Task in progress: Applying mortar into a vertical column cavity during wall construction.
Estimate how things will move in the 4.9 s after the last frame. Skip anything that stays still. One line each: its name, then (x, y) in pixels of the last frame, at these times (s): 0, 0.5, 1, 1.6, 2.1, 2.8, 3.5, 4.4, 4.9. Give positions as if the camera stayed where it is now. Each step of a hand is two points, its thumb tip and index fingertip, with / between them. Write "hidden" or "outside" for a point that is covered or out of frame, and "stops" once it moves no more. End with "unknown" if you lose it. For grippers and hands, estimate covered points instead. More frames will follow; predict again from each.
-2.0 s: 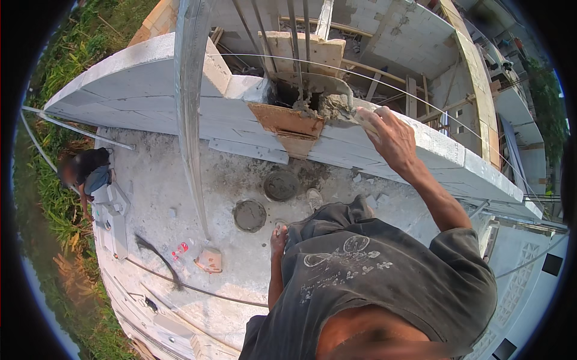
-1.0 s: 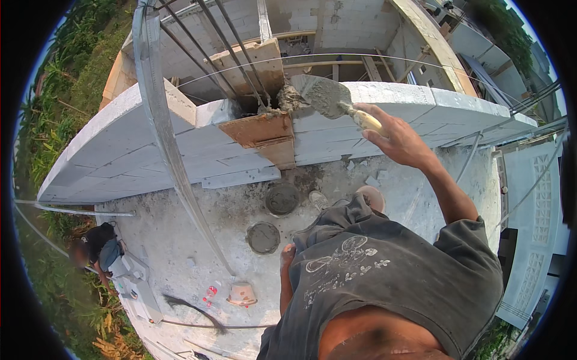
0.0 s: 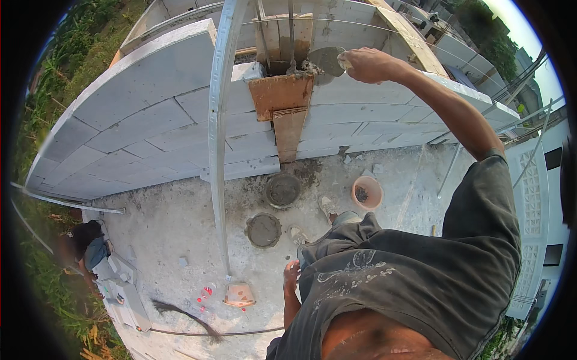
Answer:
metal trowel with wooden handle: (334, 61) (331, 113) (292, 179) (293, 176) (291, 191) (292, 196) (297, 191) (343, 97) (322, 65)
left hand: (299, 260)/(295, 259) (311, 254)/(304, 255) (329, 261)/(318, 266) (317, 268)/(317, 274) (315, 271)/(315, 276) (314, 266)/(315, 271) (313, 269)/(317, 274) (277, 237)/(276, 240) (299, 232)/(294, 237)
right hand: (351, 65)/(344, 62) (360, 130)/(352, 112) (296, 183)/(294, 181) (300, 180)/(293, 176) (300, 188)/(292, 186) (302, 198)/(296, 193) (310, 195)/(306, 189) (389, 81)/(367, 75) (351, 59)/(339, 58)

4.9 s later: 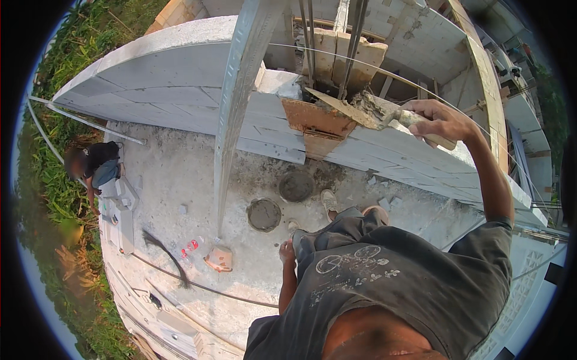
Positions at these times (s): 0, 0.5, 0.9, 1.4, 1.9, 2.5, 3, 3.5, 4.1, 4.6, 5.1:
metal trowel with wooden handle: (374, 117) (312, 115) (306, 154) (312, 191) (293, 186) (323, 176) (316, 195) (312, 195) (324, 205) (381, 211) (413, 156)
left hand: (290, 238)/(285, 239) (287, 217)/(285, 218) (284, 233)/(280, 234) (276, 243)/(271, 244) (284, 193)/(273, 199) (290, 187)/(285, 191) (296, 192)/(289, 194) (283, 189)/(280, 193) (287, 251)/(278, 252) (259, 237)/(251, 235) (291, 224)/(282, 223)
right hand: (411, 131)/(399, 114) (325, 135)/(318, 122) (336, 189)/(332, 159) (320, 211)/(317, 199) (303, 195)/(302, 193) (331, 182)/(326, 175) (322, 200)/(321, 192) (320, 201)/(319, 194) (348, 218)/(345, 205) (419, 246)/(415, 217) (445, 187)/(439, 170)

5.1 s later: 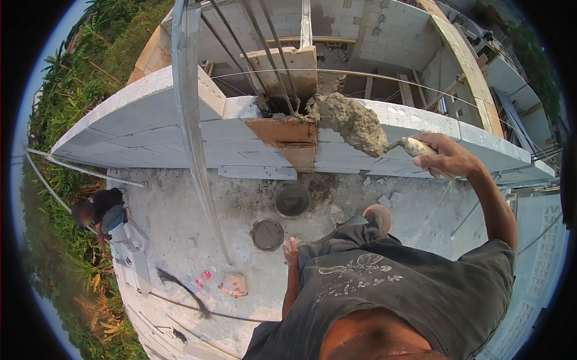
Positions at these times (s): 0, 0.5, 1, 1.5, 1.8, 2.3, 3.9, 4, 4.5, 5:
metal trowel with wooden handle: (379, 141) (375, 94) (375, 122) (336, 93) (342, 103) (363, 93) (335, 118) (335, 115) (339, 116) (352, 151)
left hand: (292, 237)/(284, 237) (284, 236)/(279, 239) (288, 237)/(282, 240) (289, 244)/(287, 247) (286, 244)/(285, 248) (280, 231)/(275, 235) (261, 267)/(259, 267) (262, 266)/(260, 266) (254, 258)/(251, 255) (272, 274)/(268, 272)
right hand: (416, 163)/(412, 149) (408, 115)/(402, 103) (404, 132)/(400, 116) (343, 77)/(356, 81) (365, 103)/(367, 96) (393, 127)/(389, 111) (352, 149)/(353, 129) (354, 146)/(355, 127) (375, 137)/(367, 121) (355, 191)/(363, 165)

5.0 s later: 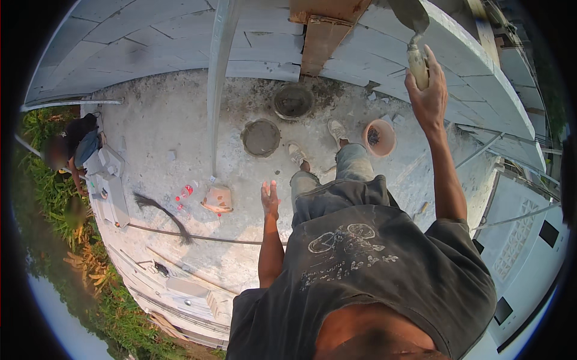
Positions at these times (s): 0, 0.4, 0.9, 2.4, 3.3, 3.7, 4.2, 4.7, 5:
metal trowel with wooden handle: (415, 29) (340, 81) (300, 93) (313, 107) (338, 132) (364, 97) outside (383, 10) (324, 100)
mortar-coated bucket: (292, 102) (292, 102) (292, 106) (301, 99) (305, 127) (279, 161) (251, 205) (259, 206) (261, 167)
left hand: (272, 181)/(264, 181) (279, 171)/(276, 174) (282, 113)/(274, 125) (292, 106)/(291, 112) (297, 154)/(293, 155) (273, 187)/(269, 186) (255, 228)/(255, 226) (256, 224)/(258, 221) (243, 183)/(250, 187)
right hand: (409, 72)/(424, 46) (332, 106)/(334, 89) (307, 104)/(302, 98) (318, 114)/(318, 108) (361, 140)/(358, 127) (411, 118)/(402, 93) outside (430, 32)/(424, 19) (369, 115)/(357, 94)

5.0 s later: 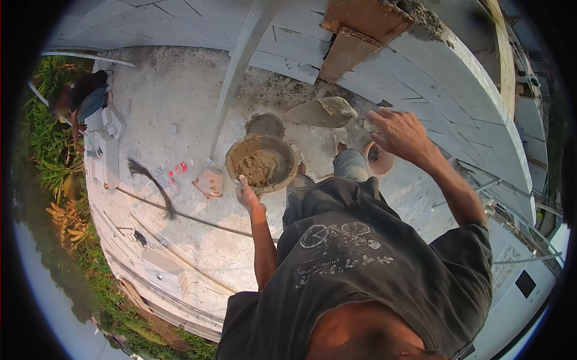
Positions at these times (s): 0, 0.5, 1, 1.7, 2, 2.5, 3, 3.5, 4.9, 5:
metal trowel with wooden handle: (338, 113) (294, 117) (324, 141) (320, 154) (353, 142) (423, 20) (405, 60) (421, 20) (462, 41) (458, 38)
mortar-coated bucket: (262, 163) (278, 137) (286, 149) (292, 139) (296, 128) (312, 115) (297, 130) (246, 173) (239, 179) (238, 178)
left hand: (241, 174)/(247, 179) (237, 133)/(243, 146) (251, 142)/(252, 161) (247, 135)/(253, 148) (255, 125)/(258, 142) (276, 115)/(279, 126) (260, 129)/(262, 144) (217, 188)/(225, 187) (212, 192)/(214, 190) (212, 192)/(215, 192)
right hand: (378, 137)/(371, 115) (319, 136)/(309, 121) (349, 161)/(346, 143) (353, 173)/(348, 149) (397, 163)/(392, 134) (448, 26)/(442, 28) (430, 85)/(431, 71) (433, 21)/(438, 32) (474, 70)/(480, 67) (471, 62)/(476, 62)

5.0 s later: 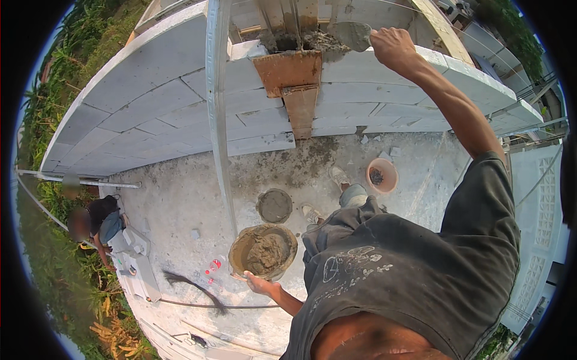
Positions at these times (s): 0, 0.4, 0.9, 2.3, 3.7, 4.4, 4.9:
metal trowel with wooden handle: (359, 36) (345, 25) (345, 32) (290, 33) (301, 177) (327, 173) (327, 60)
mortar-coated bucket: (263, 252) (264, 255) (267, 257) (271, 263) (284, 188) (279, 181) (279, 182)
left hand: (245, 271)/(248, 271) (247, 277)/(252, 274) (249, 276)/(256, 275) (264, 283)/(274, 280) (255, 188)/(259, 204) (243, 192)/(249, 192) (250, 196)/(257, 199)
right hand: (380, 45)/(384, 42) (369, 34)/(368, 31) (382, 41)/(370, 31) (297, 20)/(298, 19) (331, 183)/(315, 170) (365, 172)/(352, 150) (357, 49)/(350, 50)

